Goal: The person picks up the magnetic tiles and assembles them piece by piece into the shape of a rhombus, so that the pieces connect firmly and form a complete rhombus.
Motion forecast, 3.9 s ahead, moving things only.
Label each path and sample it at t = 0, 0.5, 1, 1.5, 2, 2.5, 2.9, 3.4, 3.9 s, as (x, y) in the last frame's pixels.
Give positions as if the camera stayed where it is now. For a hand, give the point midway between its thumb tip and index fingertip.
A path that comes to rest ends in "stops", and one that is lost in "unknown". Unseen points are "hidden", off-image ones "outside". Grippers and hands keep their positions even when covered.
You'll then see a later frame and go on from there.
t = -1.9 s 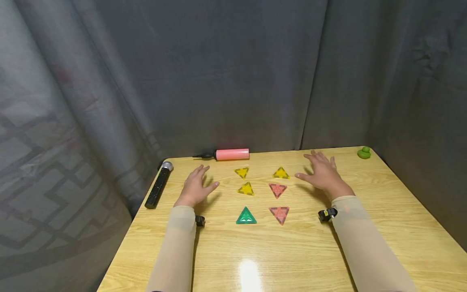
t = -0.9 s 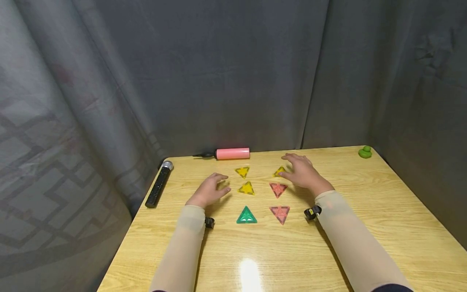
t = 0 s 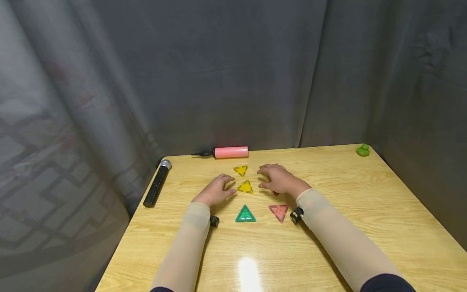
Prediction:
yellow triangular magnetic tile: (246, 187) (246, 187) (235, 185) (226, 185) (224, 185) (224, 186) (226, 185) stops
yellow triangular magnetic tile: (242, 170) (242, 170) (242, 170) (241, 171) (240, 171) (244, 173) (248, 175) stops
left hand: (238, 186) (242, 197) (234, 194) (224, 192) (222, 191) (223, 191) (224, 191) stops
right hand: (261, 180) (254, 175) (252, 175) (248, 174) (246, 178) (250, 180) (254, 181) (256, 181) (255, 176)

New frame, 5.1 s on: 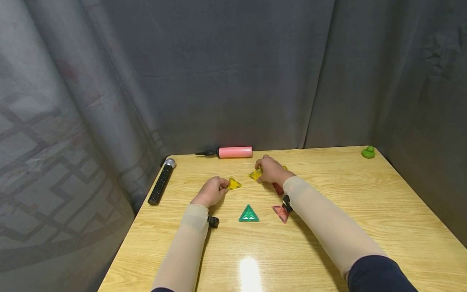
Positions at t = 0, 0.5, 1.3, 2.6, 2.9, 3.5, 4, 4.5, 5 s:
yellow triangular magnetic tile: (256, 174) (256, 174) (253, 173) (246, 174) (244, 175) stops
left hand: (231, 189) (231, 189) (235, 191) (239, 190) stops
right hand: (259, 176) (259, 172) (256, 169) (248, 171) (247, 172) (246, 175) (250, 180) (253, 185) (253, 185)

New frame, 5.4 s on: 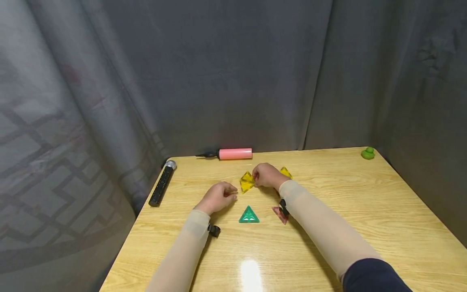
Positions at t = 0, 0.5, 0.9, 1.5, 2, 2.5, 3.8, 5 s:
green triangular magnetic tile: (249, 216) (249, 216) (249, 216) (249, 216) (248, 216) (246, 212) (239, 199) (232, 185)
left hand: (240, 195) (250, 211) (252, 217) (253, 217) (251, 217) (249, 214) (239, 197) (231, 183)

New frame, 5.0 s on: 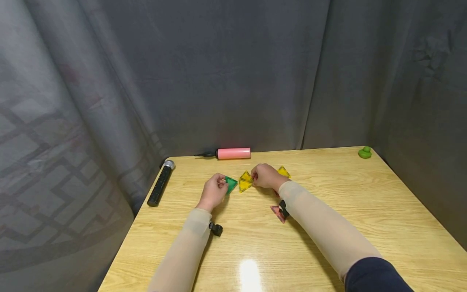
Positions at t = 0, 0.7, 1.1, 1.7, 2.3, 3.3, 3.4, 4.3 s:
left hand: (229, 183) (231, 181) (233, 182) (236, 183) (238, 184) stops

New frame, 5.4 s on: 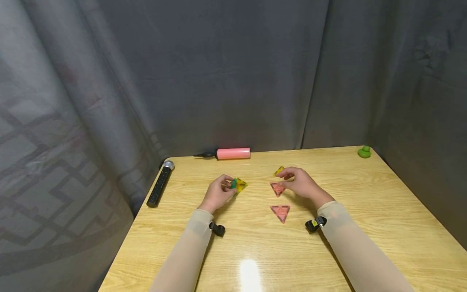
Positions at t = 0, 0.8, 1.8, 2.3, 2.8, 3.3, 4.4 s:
pink triangular magnetic tile: (278, 189) (278, 189) (277, 188) (285, 189) (295, 187) (301, 183) (302, 181)
left hand: (238, 186) (234, 187) (234, 187) (234, 186) (234, 183) (253, 186) (281, 220)
right hand: (283, 181) (288, 184) (283, 188) (289, 189) (301, 186) (307, 182) (308, 182)

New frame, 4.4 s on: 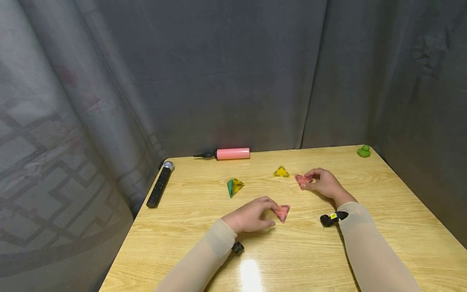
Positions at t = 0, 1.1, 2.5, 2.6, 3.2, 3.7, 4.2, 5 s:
pink triangular magnetic tile: (302, 181) (304, 180) (307, 176) (307, 176) (305, 173) (296, 172) (289, 174) (277, 180)
pink triangular magnetic tile: (282, 213) (280, 209) (271, 199) stops
left hand: (281, 219) (279, 222) (271, 212) stops
right hand: (308, 182) (309, 180) (315, 176) (314, 175) (313, 172) (306, 171) (298, 173) (286, 180)

